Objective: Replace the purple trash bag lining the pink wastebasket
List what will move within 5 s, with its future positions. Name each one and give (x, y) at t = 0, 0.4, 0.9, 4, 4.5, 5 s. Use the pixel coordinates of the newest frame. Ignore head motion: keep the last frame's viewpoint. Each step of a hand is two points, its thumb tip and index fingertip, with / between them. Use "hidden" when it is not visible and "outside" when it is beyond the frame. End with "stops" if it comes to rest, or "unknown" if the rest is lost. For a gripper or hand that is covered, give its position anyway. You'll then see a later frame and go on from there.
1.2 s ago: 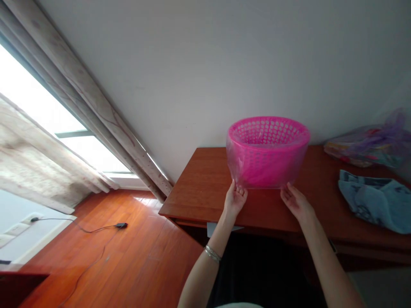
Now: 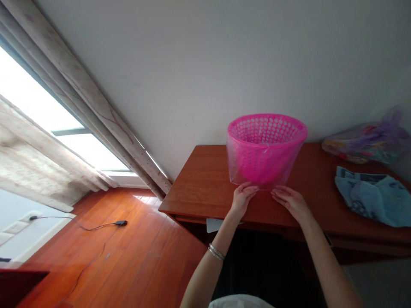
left hand: (255, 190)/(253, 184) (237, 187)/(238, 178) (230, 181)/(229, 178) (227, 150)/(228, 152) (226, 158)/(224, 157) (221, 157)/(219, 152)
right hand: (277, 193)/(277, 188) (290, 183)/(287, 182) (289, 194)/(289, 184) unknown

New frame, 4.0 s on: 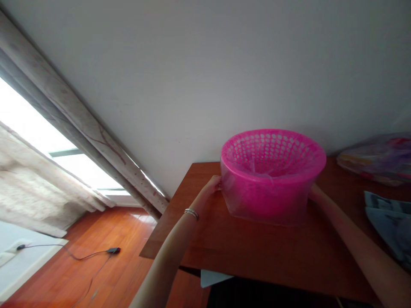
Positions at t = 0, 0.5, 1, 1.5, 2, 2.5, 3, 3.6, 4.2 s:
left hand: (225, 172)/(226, 175) (223, 182)/(222, 182) (217, 182)/(215, 176) (239, 195)/(222, 167) (241, 193)/(228, 167) (222, 215)/(209, 199) (227, 218)/(223, 212) (233, 216)/(236, 215) (238, 218)/(239, 219)

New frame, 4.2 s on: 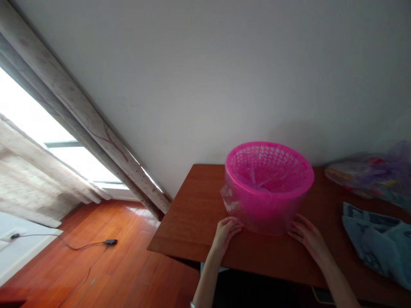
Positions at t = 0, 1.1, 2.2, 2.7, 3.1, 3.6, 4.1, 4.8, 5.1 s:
empty translucent purple trash bag: (265, 192) (266, 192) (266, 192) (267, 193) (269, 193) (270, 188) (270, 185) (271, 180) (274, 180)
left hand: (237, 220)/(238, 221) (228, 217)/(230, 210) (226, 218)/(225, 215) (228, 221)/(233, 215) (237, 241)/(250, 222) (243, 226)/(257, 199) (258, 218)/(259, 187) (247, 199)/(250, 200) (267, 214)/(259, 205)
right hand: (294, 223)/(295, 215) (297, 228)/(296, 222) (302, 231)/(302, 231) (306, 230)/(301, 226) (318, 235)/(297, 222) (319, 226)/(308, 210) (298, 211)/(298, 209) (314, 201)/(314, 198) (315, 199)/(314, 195)

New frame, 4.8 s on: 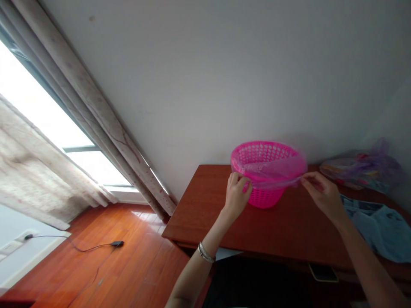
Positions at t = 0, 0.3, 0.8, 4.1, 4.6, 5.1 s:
empty translucent purple trash bag: (268, 169) (271, 170) (271, 169) (266, 138) (267, 120) (280, 103)
left hand: (249, 182)/(251, 183) (264, 192)/(258, 185) (252, 179)/(254, 179) (222, 126)/(219, 113) (201, 84)/(209, 88) outside/(299, 24)
right hand: (301, 180)/(302, 180) (302, 178)/(302, 177) (293, 171)/(292, 170) (326, 128)/(325, 118) (352, 88)/(348, 80) (280, 24)/(282, 26)

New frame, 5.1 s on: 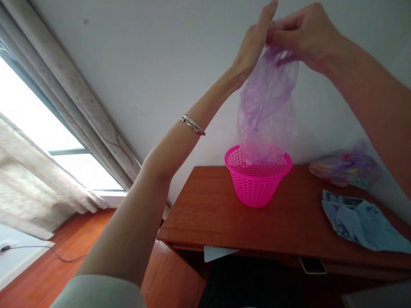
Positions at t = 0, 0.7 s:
left hand: (263, 7)/(279, 41) (237, 219)/(228, 201)

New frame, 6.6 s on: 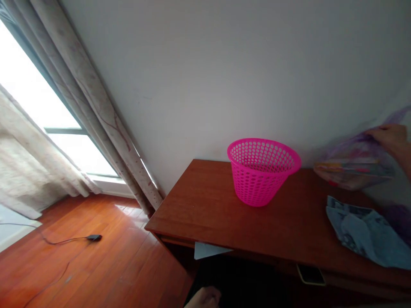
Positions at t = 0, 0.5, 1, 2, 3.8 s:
tied purple bag filled with trash: (356, 163) (367, 104) (300, 104) (260, 163) (261, 165)
right hand: (363, 136)/(369, 134) (387, 29)/(394, 35) (298, 49)/(304, 43) (258, 148)/(255, 148) (268, 149)/(267, 151)

